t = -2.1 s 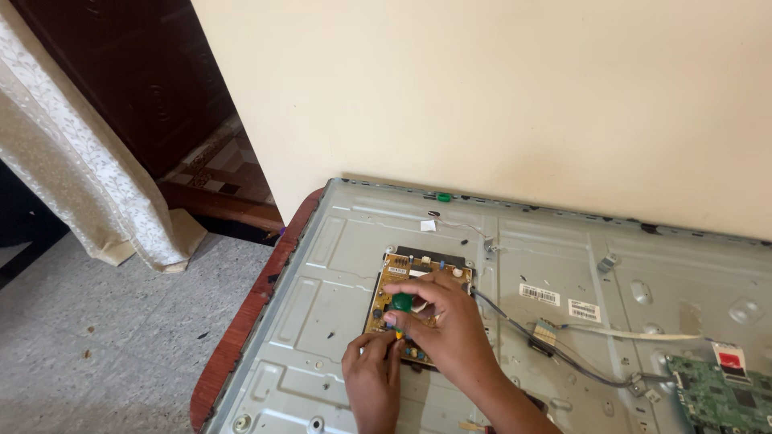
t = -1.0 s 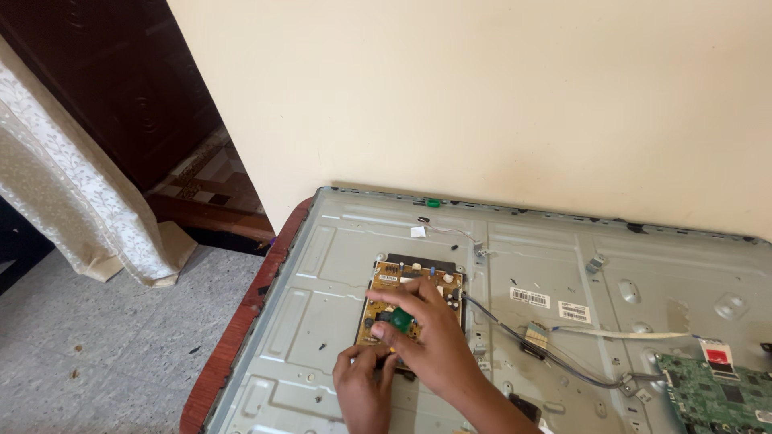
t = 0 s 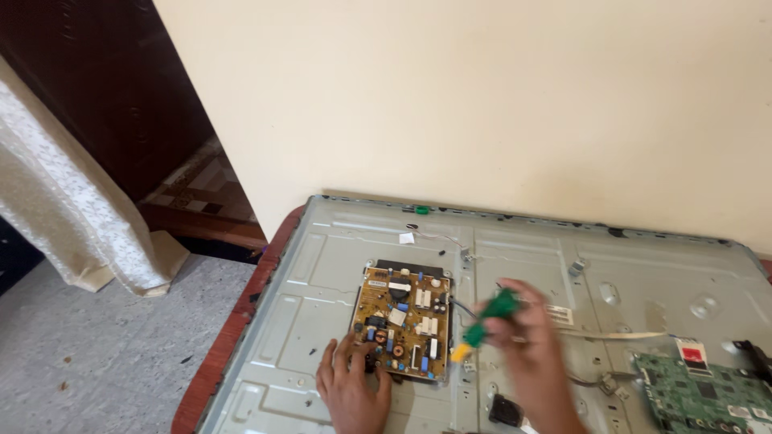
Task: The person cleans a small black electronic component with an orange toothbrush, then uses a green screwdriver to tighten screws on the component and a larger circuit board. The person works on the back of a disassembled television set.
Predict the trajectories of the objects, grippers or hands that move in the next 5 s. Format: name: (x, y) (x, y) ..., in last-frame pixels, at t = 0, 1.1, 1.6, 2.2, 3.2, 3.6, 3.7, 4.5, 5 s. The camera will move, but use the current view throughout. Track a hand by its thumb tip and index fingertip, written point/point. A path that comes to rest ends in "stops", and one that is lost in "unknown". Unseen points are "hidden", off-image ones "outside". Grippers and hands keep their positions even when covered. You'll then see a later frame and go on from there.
green and yellow screwdriver: (476, 333) (383, 334) (382, 332) (377, 333) (415, 317) (577, 391) (599, 411) (416, 345) (391, 343)
left hand: (379, 370)/(370, 345) (368, 373)/(367, 352) (372, 372)/(368, 344) (379, 366)/(371, 347) (383, 367)/(375, 343) (383, 373)/(384, 355) (382, 372)/(386, 357) (376, 376)/(362, 347) (375, 376)/(361, 346)
right hand: (491, 321)/(496, 287) (389, 330)/(384, 306) (380, 333)/(381, 306) (384, 319)/(385, 298) (428, 309)/(423, 284) (616, 391)/(615, 358) (639, 408)/(638, 375) (424, 340)/(417, 320) (396, 335)/(386, 318)

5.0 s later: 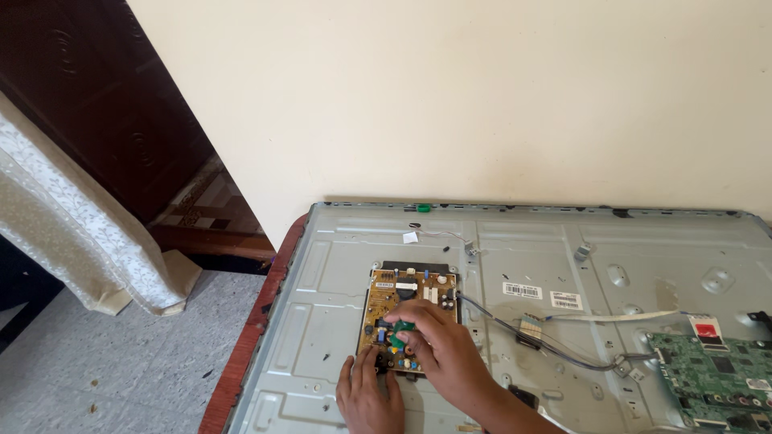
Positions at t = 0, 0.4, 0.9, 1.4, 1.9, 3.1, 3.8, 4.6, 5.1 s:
green and yellow screwdriver: (397, 341) (395, 341) (395, 341) (395, 341) (396, 341) (393, 335) (388, 330) (486, 318) (438, 311)
left hand: (389, 374)/(372, 346) (388, 375)/(371, 344) (387, 374)/(371, 345) (388, 375)/(372, 344) (388, 375)/(372, 344) (392, 372)/(379, 344) (390, 376)/(379, 344) (389, 372)/(367, 340) (389, 366)/(348, 348)
right hand: (402, 333)/(391, 317) (401, 335)/(389, 319) (400, 335)/(388, 319) (401, 336)/(388, 320) (400, 337)/(388, 322) (392, 335)/(380, 317) (382, 324)/(376, 304) (493, 275)/(485, 262) (419, 281)/(417, 273)

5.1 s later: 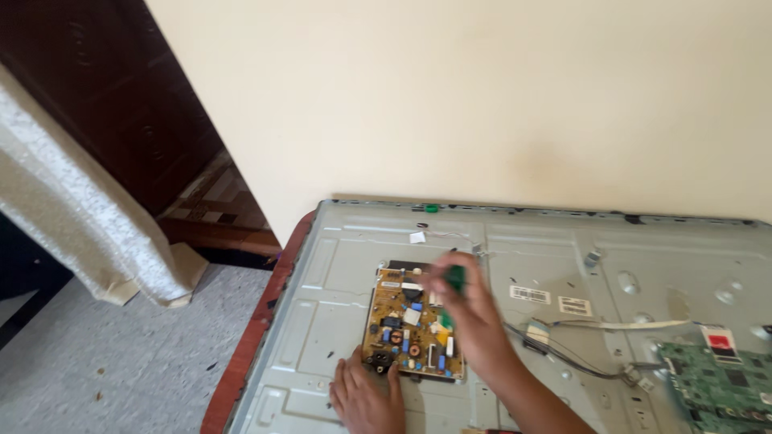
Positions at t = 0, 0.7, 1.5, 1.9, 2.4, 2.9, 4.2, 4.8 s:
green and yellow screwdriver: (449, 313) (357, 323) (353, 324) (349, 325) (358, 328) stops
left hand: (395, 366)/(354, 347) (395, 368)/(345, 342) (394, 368)/(346, 341) (392, 367)/(346, 341) (392, 366)/(349, 339) (390, 367)/(349, 340) (381, 373)/(357, 345) (384, 374)/(357, 348)
right hand: (430, 282)/(428, 274) (337, 317)/(342, 308) (333, 325)/(339, 313) (329, 327)/(336, 316) (348, 321)/(339, 303) (336, 323)/(335, 302) (342, 318)/(340, 307) (345, 312)/(336, 305)

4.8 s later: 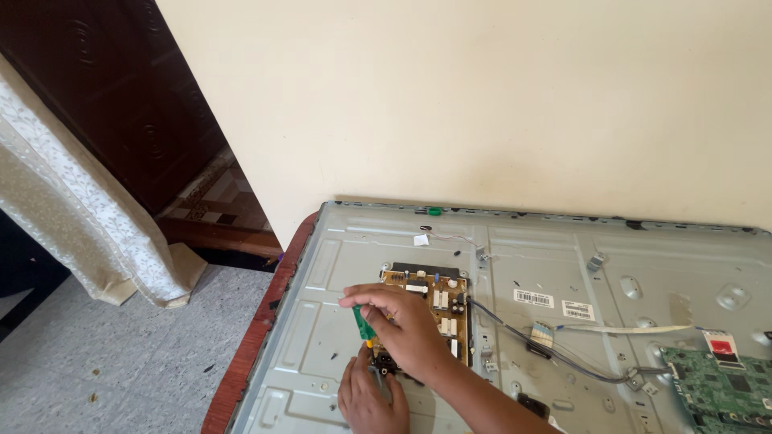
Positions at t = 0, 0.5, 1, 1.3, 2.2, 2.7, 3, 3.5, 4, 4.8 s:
green and yellow screwdriver: (365, 329) (368, 324) (363, 329) (365, 328) (364, 330) (362, 330) (365, 333) (361, 333) (381, 331) (473, 241)
right hand: (354, 314)/(345, 306) (351, 320)/(350, 309) (349, 317)/(343, 304) (346, 320)/(347, 310) (346, 324)/(339, 308) (361, 324)/(343, 309) (355, 329)/(342, 313) (356, 333)/(339, 327) (368, 330)/(355, 318) (483, 236)/(486, 208)

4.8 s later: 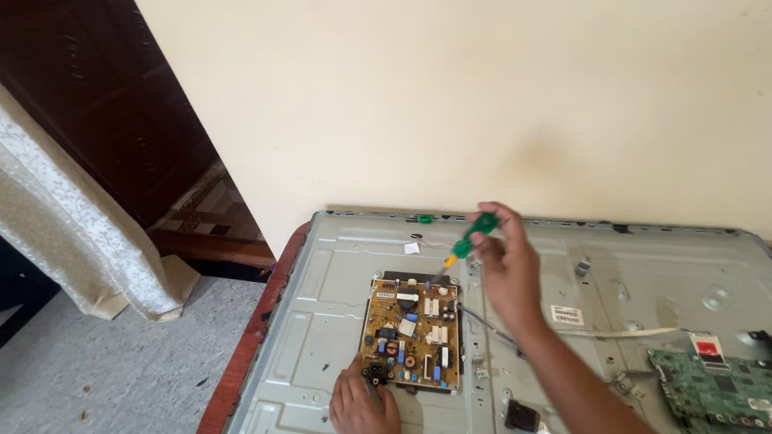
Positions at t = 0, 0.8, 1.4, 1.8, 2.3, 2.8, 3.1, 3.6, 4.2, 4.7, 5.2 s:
green and yellow screwdriver: (462, 247) (468, 259) (466, 261) (469, 262) (456, 261) (460, 261) (462, 262) (460, 255) (476, 255) stops
right hand: (472, 242)/(474, 214) (473, 248)/(474, 226) (462, 249)/(469, 229) (469, 249)/(469, 229) (445, 249)/(446, 234) (450, 247)/(455, 229) (454, 244)/(457, 229) (445, 242)/(443, 231) (468, 234)/(466, 213) (464, 236)/(459, 228) (471, 238)/(467, 230)

